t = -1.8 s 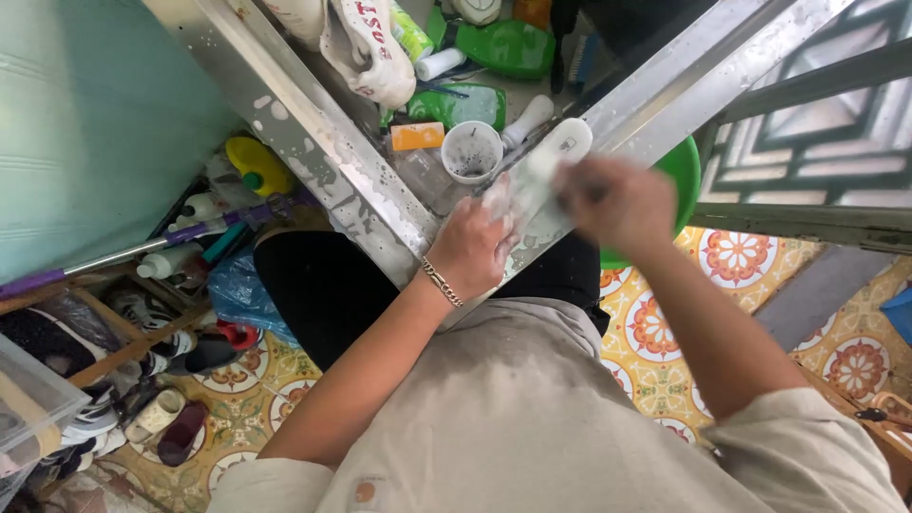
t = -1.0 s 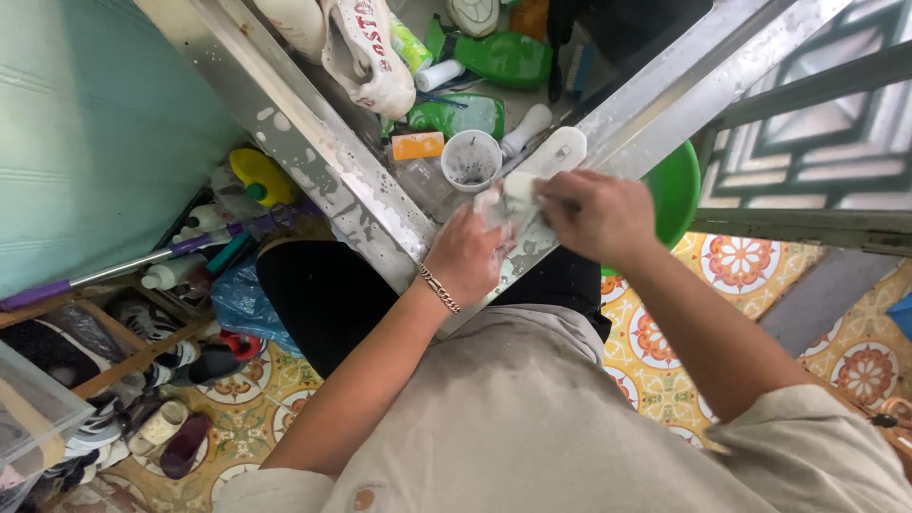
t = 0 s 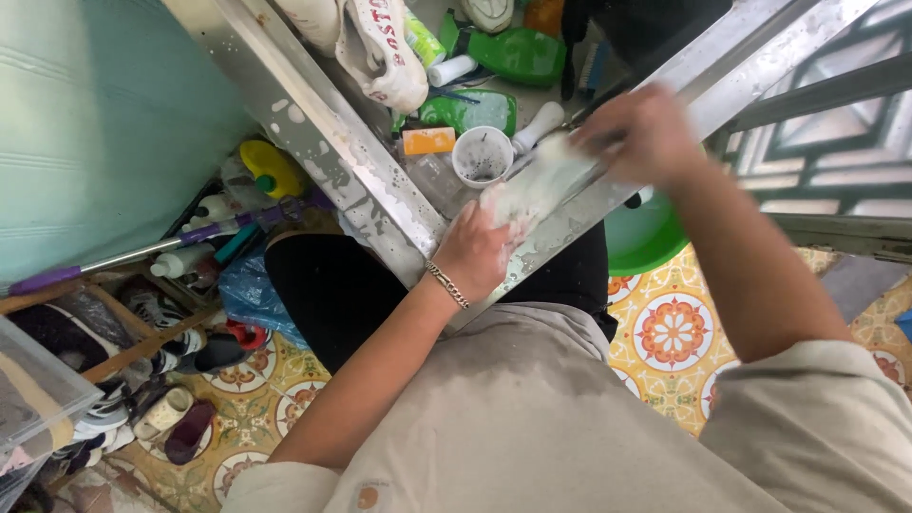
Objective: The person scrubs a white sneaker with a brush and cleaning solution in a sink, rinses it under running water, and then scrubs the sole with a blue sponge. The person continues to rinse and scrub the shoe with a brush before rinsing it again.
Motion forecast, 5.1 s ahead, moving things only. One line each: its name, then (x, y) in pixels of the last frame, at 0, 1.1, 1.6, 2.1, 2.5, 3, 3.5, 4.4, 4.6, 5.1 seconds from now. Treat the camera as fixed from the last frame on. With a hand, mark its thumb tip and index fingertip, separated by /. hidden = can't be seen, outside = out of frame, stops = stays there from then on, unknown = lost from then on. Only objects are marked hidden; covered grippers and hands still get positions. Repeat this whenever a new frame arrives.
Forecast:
white shoe insole: (537, 182) (544, 176) (547, 175) (544, 167) (545, 176) (545, 169) (542, 173) (528, 103) stops
white brush with gray handle: (577, 145) (572, 176) (621, 121) (541, 187) (604, 132) (532, 191) (574, 162) (601, 39) (571, 27) (558, 15)
left hand: (498, 242)/(516, 229) (507, 240)/(517, 229) (502, 238)/(517, 232) (504, 242)/(519, 230) (505, 241)/(517, 226) (504, 241)/(518, 227) (504, 239)/(518, 225) (453, 124)/(442, 99) (441, 74)/(418, 55) (403, 71)/(395, 54)
right hand: (598, 141)/(571, 142) (584, 182)/(578, 180) (631, 125)/(637, 120) (551, 199)/(552, 192) (610, 141)/(613, 133) (545, 204)/(542, 191) (575, 176)/(579, 172) (601, 47)/(603, 26) (580, 40)/(580, 6) (647, 23)/(650, 13)

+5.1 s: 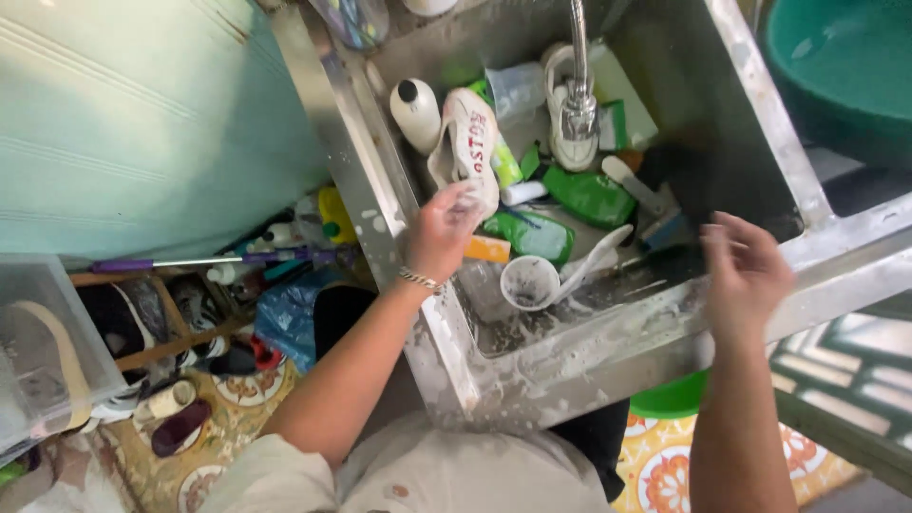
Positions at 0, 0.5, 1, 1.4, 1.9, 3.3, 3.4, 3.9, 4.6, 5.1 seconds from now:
white shoe insole: (587, 264) (587, 264) (587, 264) (587, 264) (587, 264) (585, 243) (585, 207) (607, 179) (554, 223) (546, 295)
white sneaker with red BOSTON lettering: (466, 152) (466, 152) (466, 152) (466, 152) (466, 152) (461, 149) (467, 151) (491, 179) (402, 334) (427, 354)
left hand: (481, 205)/(478, 186) outside (555, 124)/(566, 115) (579, 144)/(571, 157) (590, 152)/(589, 149) (476, 207)/(439, 155) (483, 218)/(447, 155) (501, 223)/(486, 184) (477, 381)/(468, 363) (447, 378)/(459, 366)
right hand: (715, 227)/(721, 218) (545, 149)/(546, 147) (552, 172)/(561, 159) (592, 139)/(580, 154) (576, 121)/(558, 120) (593, 234)/(601, 236) (583, 205)/(613, 187) (633, 141)/(609, 150) (563, 169)/(574, 160) (552, 244)/(578, 191)

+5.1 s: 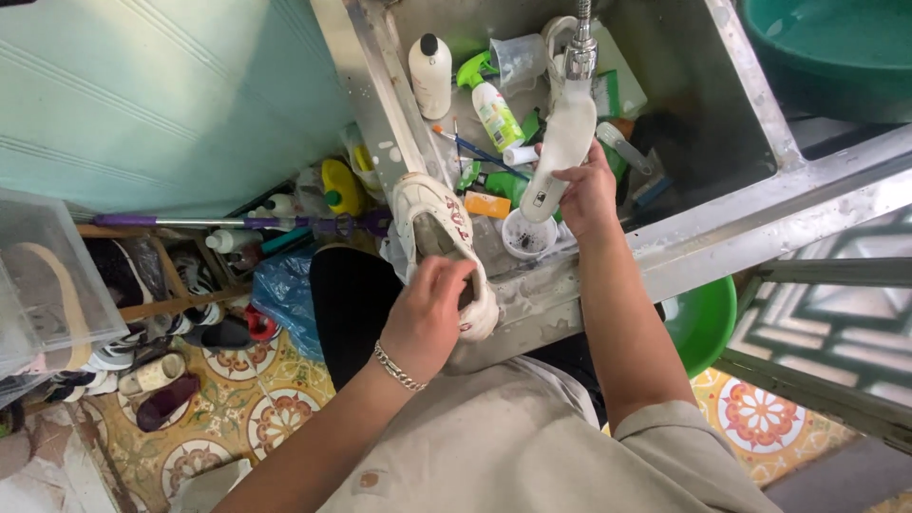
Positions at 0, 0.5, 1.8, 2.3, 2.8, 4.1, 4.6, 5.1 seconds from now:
white shoe insole: (563, 147) (560, 146) (603, 95) (557, 180) (481, 199) (419, 266) (428, 269) (437, 273)
white sneaker with red BOSTON lettering: (443, 249) (447, 252) (441, 252) (439, 252) (436, 260) (425, 266) (443, 261) (446, 257)
left hand: (459, 281)/(471, 268) (442, 290)/(439, 259) (428, 273)/(440, 253) (431, 246)/(423, 235) (425, 205)/(424, 201) (432, 214)/(442, 199) (430, 206)/(440, 196) (415, 191)/(424, 187)
right hand: (554, 176)/(578, 129) (558, 197)/(569, 122) (580, 124)/(615, 93) (570, 181)/(564, 179) (536, 239)/(535, 186) (477, 292)/(443, 267) (520, 271)/(491, 281) (476, 246)/(503, 218)

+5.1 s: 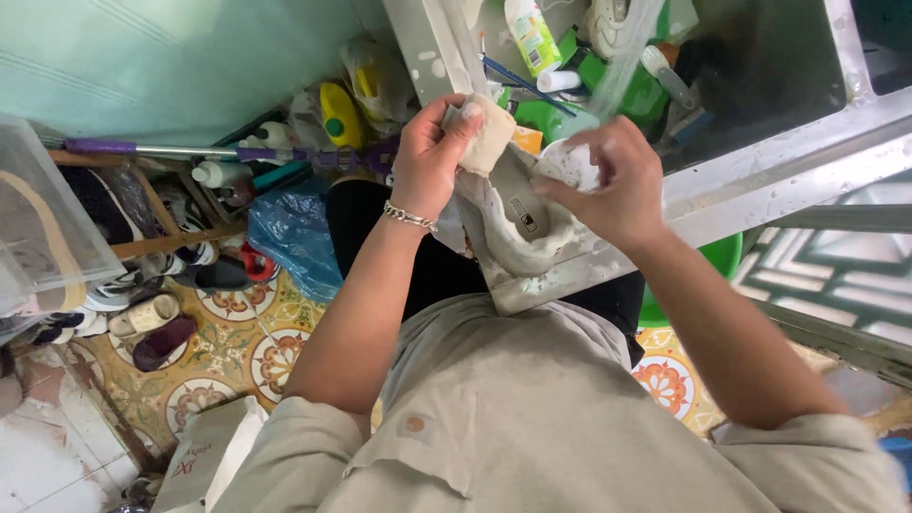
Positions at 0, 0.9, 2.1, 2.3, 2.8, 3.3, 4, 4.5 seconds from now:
white sneaker with red BOSTON lettering: (510, 192) (585, 113) (641, 97) (640, 104) (648, 92) (629, 104) (624, 111) (635, 97)
left hand: (476, 115)/(479, 111) (559, 7)/(552, 29) outside (620, 11)/(653, 19) (654, 14)/(694, 11) (640, 17)/(621, 56) (597, 36)/(603, 45) (628, 5)/outside
right hand: (534, 182)/(570, 150) (607, 106)/(609, 97) (632, 73)/(670, 53) (632, 90)/(674, 53) (625, 110)/(652, 72) (618, 85)/(653, 65) (628, 84)/(657, 62) (634, 68)/(667, 50)

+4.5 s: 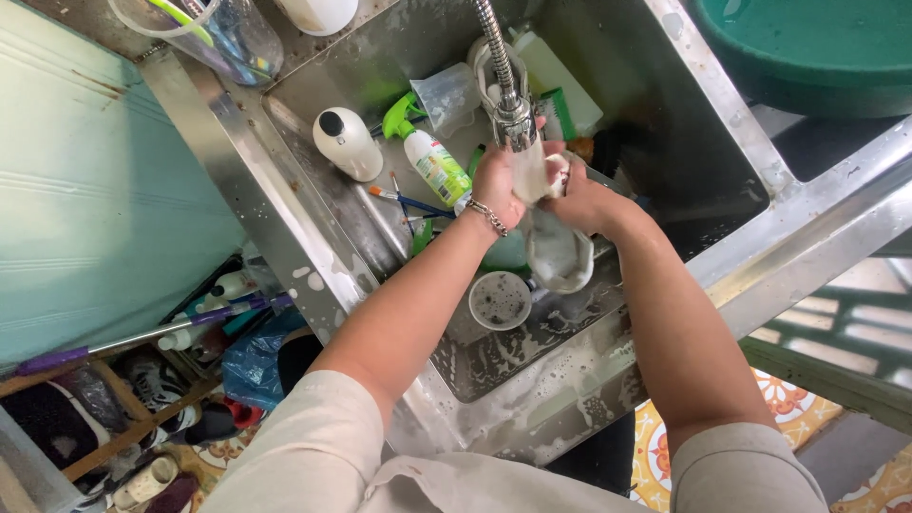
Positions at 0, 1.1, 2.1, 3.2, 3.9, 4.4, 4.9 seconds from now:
white sneaker with red BOSTON lettering: (551, 221) (543, 222) (544, 215) (504, 152) (496, 161) (493, 145) (493, 147)
left hand: (517, 137)/(539, 118) (506, 145)/(515, 156) (583, 180)/(583, 179) (499, 127)/(467, 147) (497, 127)/(496, 176) (490, 124)/(454, 142) (478, 112)/(477, 154)
right hand: (536, 204)/(571, 165) (518, 211)/(555, 178) (516, 192)/(551, 154) (541, 135)/(528, 157) (498, 152)/(518, 170) (523, 159)/(518, 145) (488, 174)/(511, 161)

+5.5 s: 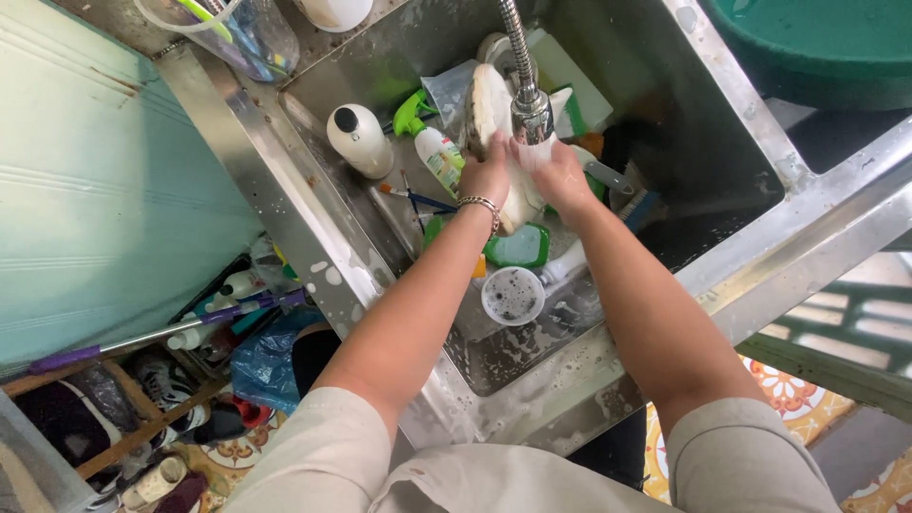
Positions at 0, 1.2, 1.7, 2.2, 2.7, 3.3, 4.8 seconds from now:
white sneaker with red BOSTON lettering: (506, 148) (541, 147) (567, 140) (610, 111) (629, 111) (500, 283) (412, 341)
left hand: (504, 130)/(488, 159) (510, 126)/(527, 129) (532, 153)/(532, 124) (480, 77)/(472, 56) outside (528, 293)/(511, 170) (302, 378)/(285, 338)
right hand: (495, 147)/(507, 151) (565, 137)/(553, 148) (562, 113)/(573, 122) (570, 155)/(613, 122) (586, 164)/(635, 128) (492, 357)/(527, 307) (487, 310)/(488, 280)

